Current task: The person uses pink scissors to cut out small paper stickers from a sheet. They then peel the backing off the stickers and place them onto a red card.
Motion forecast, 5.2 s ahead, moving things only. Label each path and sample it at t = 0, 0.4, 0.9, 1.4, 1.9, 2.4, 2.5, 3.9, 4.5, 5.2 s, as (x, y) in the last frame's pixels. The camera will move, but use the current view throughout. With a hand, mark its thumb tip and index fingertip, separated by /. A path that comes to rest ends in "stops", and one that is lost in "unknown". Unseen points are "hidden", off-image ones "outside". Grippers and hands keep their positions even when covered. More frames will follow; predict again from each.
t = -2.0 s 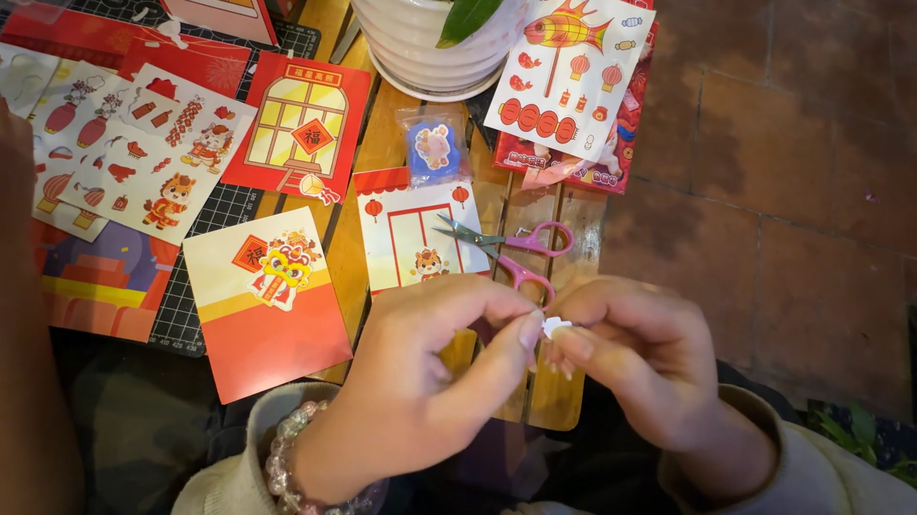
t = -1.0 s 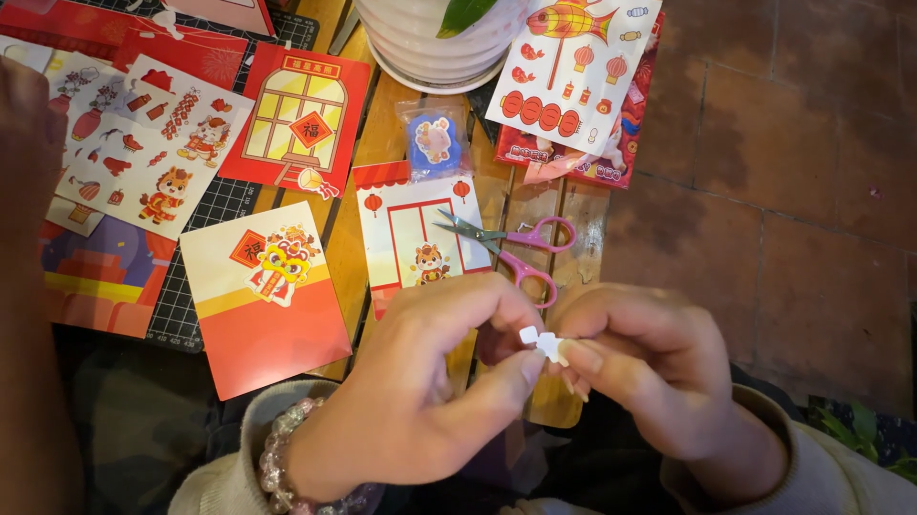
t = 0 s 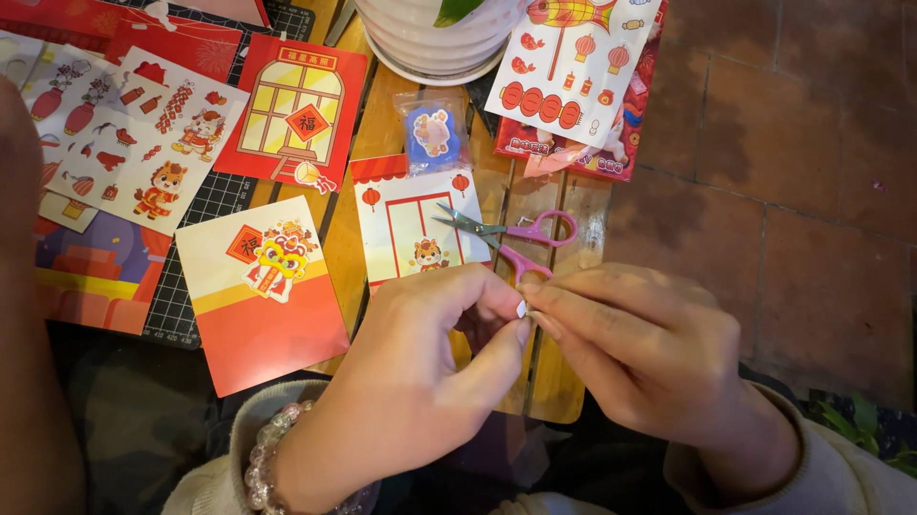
small firecracker sticker: (523, 309) (523, 309) (525, 306) (533, 304) (447, 244) (365, 195) (410, 204) (416, 248) (387, 254) (390, 248)
thin white backing strip: hidden hidden hidden hidden (569, 250) (367, 180) stops
left hand: (524, 327)/(519, 339) (526, 327)/(520, 340) (526, 323)/(518, 338) (532, 325)/(516, 331) (450, 263)/(447, 278) (355, 217)/(355, 224) (381, 242)/(374, 223) (342, 214)/(354, 216) (392, 289)/(375, 215) (391, 289)/(360, 217)
right hand: (544, 312)/(531, 290) (540, 319)/(532, 295) (548, 309)/(543, 284) (548, 303)/(554, 297) (589, 244)/(579, 257) (401, 199)/(383, 177) (436, 178)/(416, 184) (423, 261)/(438, 271) (396, 260)/(401, 266) (396, 251)/(408, 262)

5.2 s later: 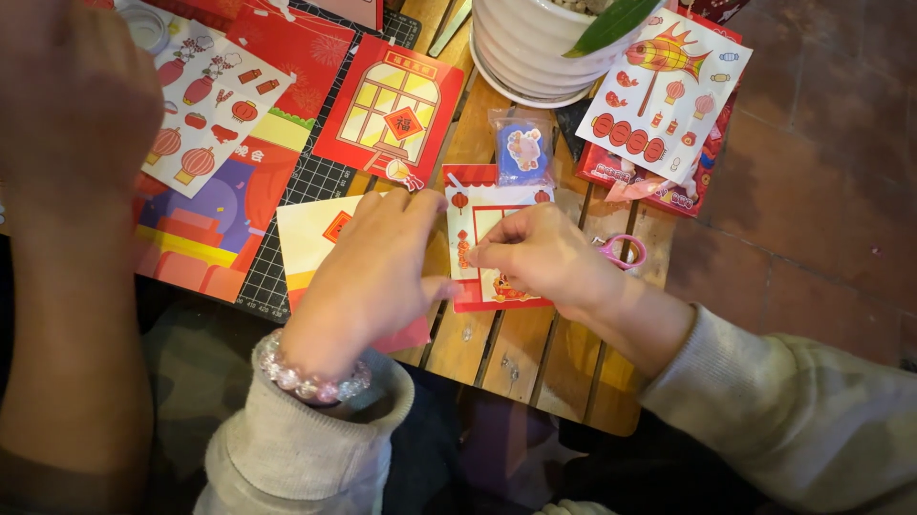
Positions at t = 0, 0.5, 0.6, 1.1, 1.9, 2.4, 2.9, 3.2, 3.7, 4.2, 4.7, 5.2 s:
left hand: (459, 290)/(439, 218) (444, 237)/(439, 214) (444, 238)/(439, 215) (440, 228)/(436, 215) (446, 230)/(433, 216) (436, 226)/(433, 217) (443, 229)/(435, 218) stops
right hand: (467, 254)/(478, 266) (469, 257)/(474, 261) (469, 257)/(474, 260) (467, 259)/(471, 260) (462, 260)/(470, 260) (462, 261)/(471, 260) (463, 261)/(470, 261) (460, 262)/(471, 259) (460, 263)/(470, 261) (461, 263)/(467, 261) (467, 263)/(470, 261) (476, 297)/(458, 253)

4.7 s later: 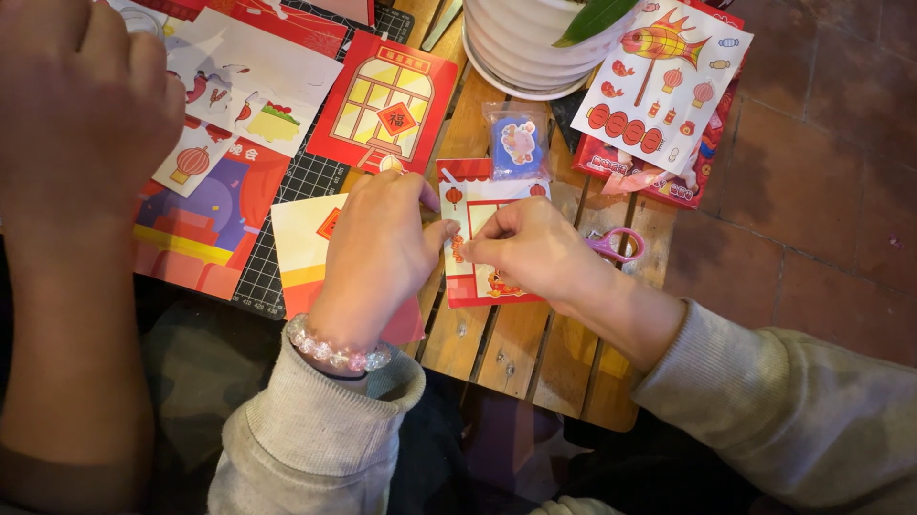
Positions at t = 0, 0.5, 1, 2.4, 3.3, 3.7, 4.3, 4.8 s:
left hand: (445, 226)/(430, 208) (445, 226)/(431, 207) (445, 224)/(429, 209) (476, 233)/(448, 204) (534, 429)/(511, 439) (522, 351)/(488, 297) (492, 210)/(458, 210) (594, 384)/(571, 378)
right hand: (467, 254)/(471, 251) (475, 286)/(457, 243) (461, 305)/(469, 284) (492, 312)/(487, 283) (612, 283)/(626, 242) (598, 278)/(613, 237) (601, 282)/(608, 241) (635, 245)/(649, 250)

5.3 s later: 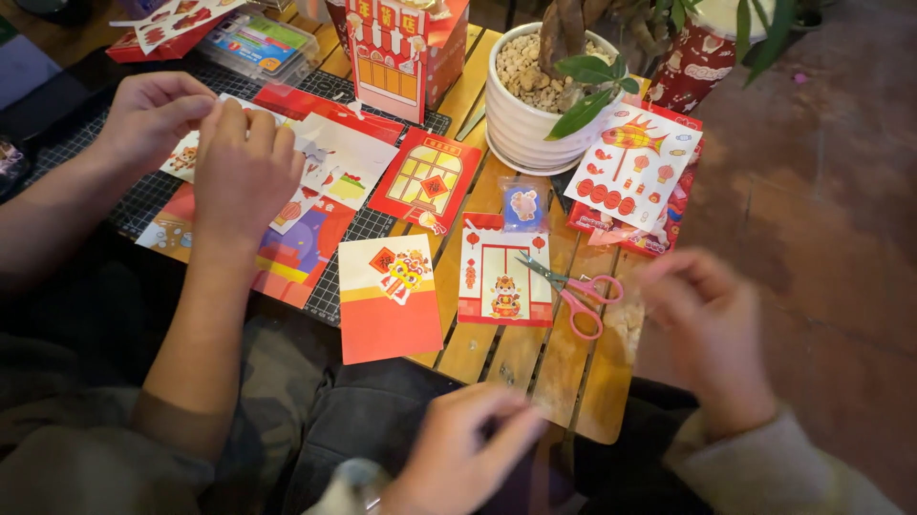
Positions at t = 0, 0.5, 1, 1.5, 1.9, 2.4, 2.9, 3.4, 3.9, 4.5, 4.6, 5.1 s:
sticker sheet with pink vases and lanterns: (295, 205) (295, 205) (295, 205) (295, 205) (295, 205) (295, 205) (303, 185) (406, 265) (525, 279) (550, 293) (549, 291) (471, 242)
used white sticker sheet with cut-out holes: (341, 162) (341, 162) (349, 163) (338, 158) (343, 139) (373, 151) (382, 159) stops
left hand: (540, 413)/(528, 429) (670, 324)/(691, 348) (241, 116)/(238, 114) (322, 157)/(317, 146) (344, 176)/(338, 167) (213, 108)/(220, 68) (210, 131)/(202, 124) (206, 121)/(205, 111) (229, 96)/(234, 105) (305, 112)/(310, 109) (294, 114)/(306, 107) (269, 116)/(277, 105)
right hand: (648, 282)/(648, 276) outside (392, 191)/(391, 192) (386, 179)/(388, 180) (377, 184)/(380, 189) (359, 203)/(343, 191) (327, 209)/(335, 223) (473, 282)/(462, 267) (651, 346)/(661, 311) (558, 359)/(528, 309) (558, 353)/(529, 308) (626, 285)/(629, 282)

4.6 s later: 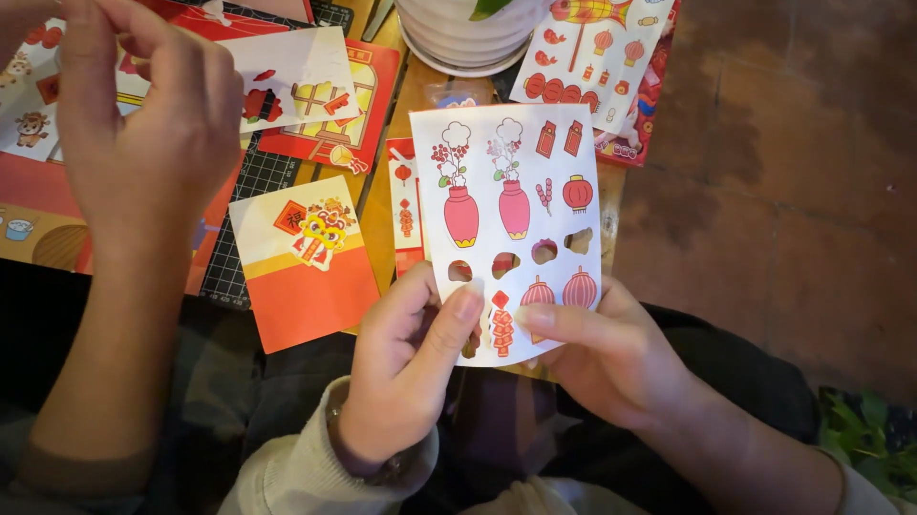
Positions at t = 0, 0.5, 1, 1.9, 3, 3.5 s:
sticker sheet with pink vases and lanterns: (509, 229) (414, 174) (470, 175) (469, 193) (469, 196) (476, 188)
left hand: (89, 15)/(104, 2) (61, 27)/(69, 7) (102, 99)/(102, 58) (485, 301)/(484, 311) (493, 312)/(467, 337) (497, 311)/(468, 333)
right hand: (527, 314)/(486, 255) (604, 203)/(606, 199) (614, 286)/(486, 286) (528, 296)/(522, 302) (517, 308)/(523, 333) (515, 303)/(528, 335)

